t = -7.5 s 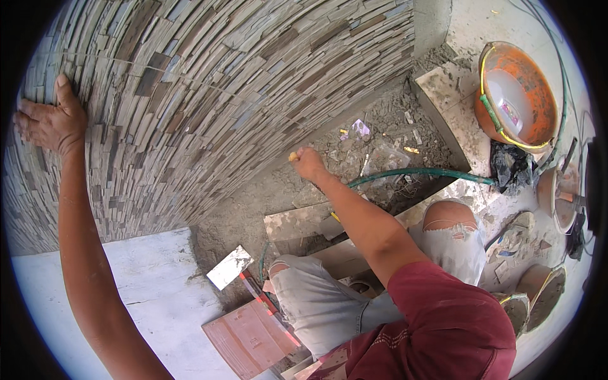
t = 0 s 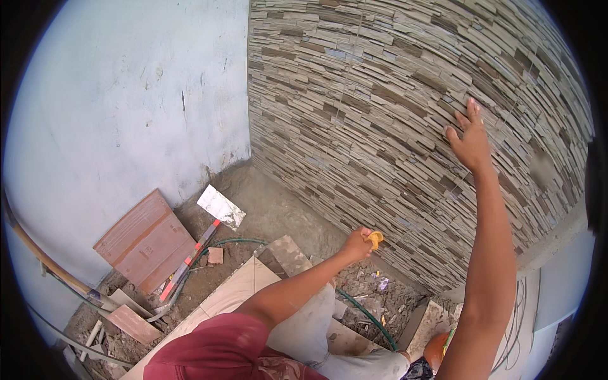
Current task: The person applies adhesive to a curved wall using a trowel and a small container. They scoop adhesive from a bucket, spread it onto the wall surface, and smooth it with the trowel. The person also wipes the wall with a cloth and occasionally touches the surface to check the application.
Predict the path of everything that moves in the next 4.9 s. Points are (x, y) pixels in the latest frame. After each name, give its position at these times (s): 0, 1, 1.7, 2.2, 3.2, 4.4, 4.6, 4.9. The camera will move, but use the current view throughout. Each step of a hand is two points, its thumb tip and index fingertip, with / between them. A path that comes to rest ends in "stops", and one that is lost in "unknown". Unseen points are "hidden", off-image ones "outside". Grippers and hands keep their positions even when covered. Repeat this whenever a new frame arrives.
yellow sponge: (375, 238) (289, 66) (283, 93) (336, 144) (383, 228) hidden hidden hidden
left hand: (375, 243)/(375, 239) (287, 68)/(284, 67) (287, 97)/(282, 95) (334, 148)/(329, 144) (381, 237)/(382, 227) (450, 92)/(417, 55) (446, 89)/(416, 53) (448, 94)/(417, 60)
right hand: (458, 123)/(467, 103) (509, 143)/(533, 134) (504, 143)/(528, 132) (504, 144)/(529, 131) (468, 172)/(487, 159) (446, 347)/(452, 351) (441, 349)/(446, 353) (430, 358)/(433, 361)

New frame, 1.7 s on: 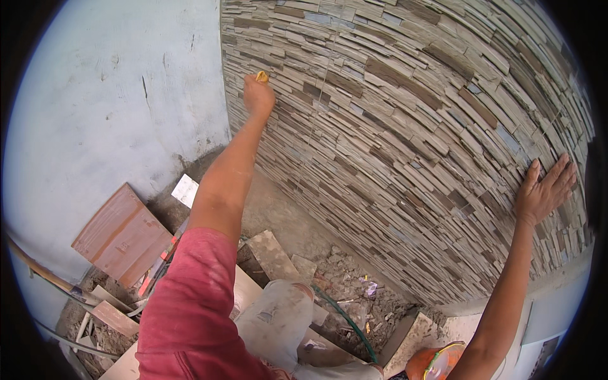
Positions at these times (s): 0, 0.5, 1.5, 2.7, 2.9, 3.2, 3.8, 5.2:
yellow sponge: (261, 77) (323, 138) (374, 242) hidden hidden hidden hidden hidden
small printed plastic cup: hidden hidden hidden hidden hidden hidden (467, 368) (516, 165)
left hand: (266, 81)/(261, 79) (321, 143)/(315, 138) (370, 253)/(372, 242) (473, 83)/(430, 29) (467, 78)/(427, 27) (469, 85)/(429, 36) (485, 108)/(454, 57) (400, 138)/(364, 81)
right hand: (534, 162)/(565, 153) (535, 163)/(566, 152) (484, 190)/(509, 175) (432, 363)/(439, 366) (428, 364)/(432, 367) (416, 371)/(418, 373) (469, 364)/(474, 365) (512, 153)/(523, 150)

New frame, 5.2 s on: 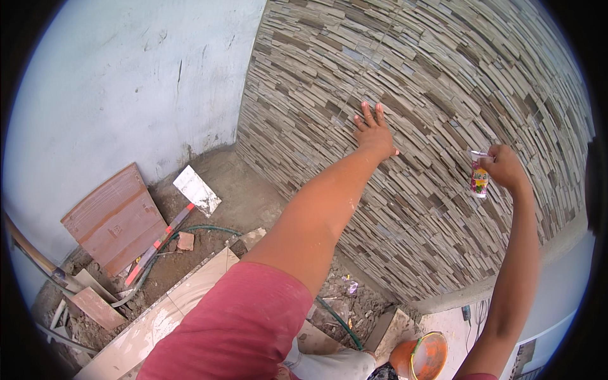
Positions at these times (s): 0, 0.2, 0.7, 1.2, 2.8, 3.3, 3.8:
small printed plastic cup: (480, 175) (473, 293) hidden hidden (430, 363) (417, 366) (415, 330)
left hand: (394, 152)/(372, 106) (409, 145)/(388, 101) (461, 156)/(442, 90) (452, 153)/(437, 90) unknown
right hand: (477, 166)/(486, 165) (482, 293)/(486, 295) (426, 354)/(425, 360) (417, 357)/(418, 364) (435, 359)/(438, 362) (417, 363)/(416, 368) (420, 328)/(423, 326)

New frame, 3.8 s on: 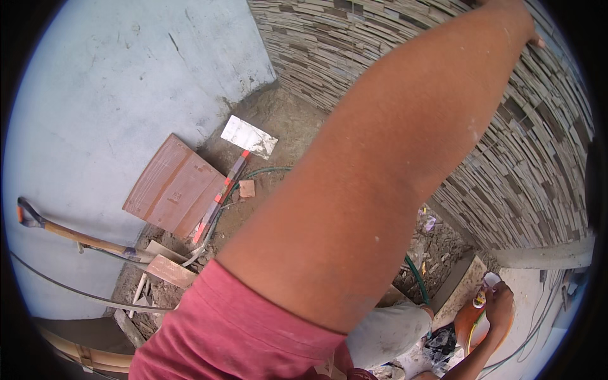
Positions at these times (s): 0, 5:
small printed plastic cup: (485, 290) (487, 303)
right hand: (491, 289)/(494, 287) outside

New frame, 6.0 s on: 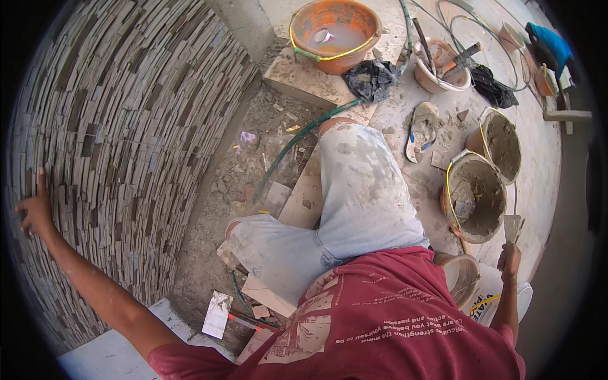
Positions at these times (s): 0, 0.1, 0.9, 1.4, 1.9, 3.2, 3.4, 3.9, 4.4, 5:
metal putty knife: (513, 232) (510, 190) (263, 104) (234, 143) (229, 154) (259, 94) (236, 142) (244, 111) (248, 97) (259, 83)
right hand: (508, 237)/(503, 243) (503, 204)/(498, 207) (262, 108)/(265, 115) (230, 148)/(233, 156) (225, 163)/(228, 171) (255, 100)/(251, 110) (237, 148)/(241, 155) (236, 126)/(244, 114) (243, 110)/(250, 101) (259, 93)/(261, 87)

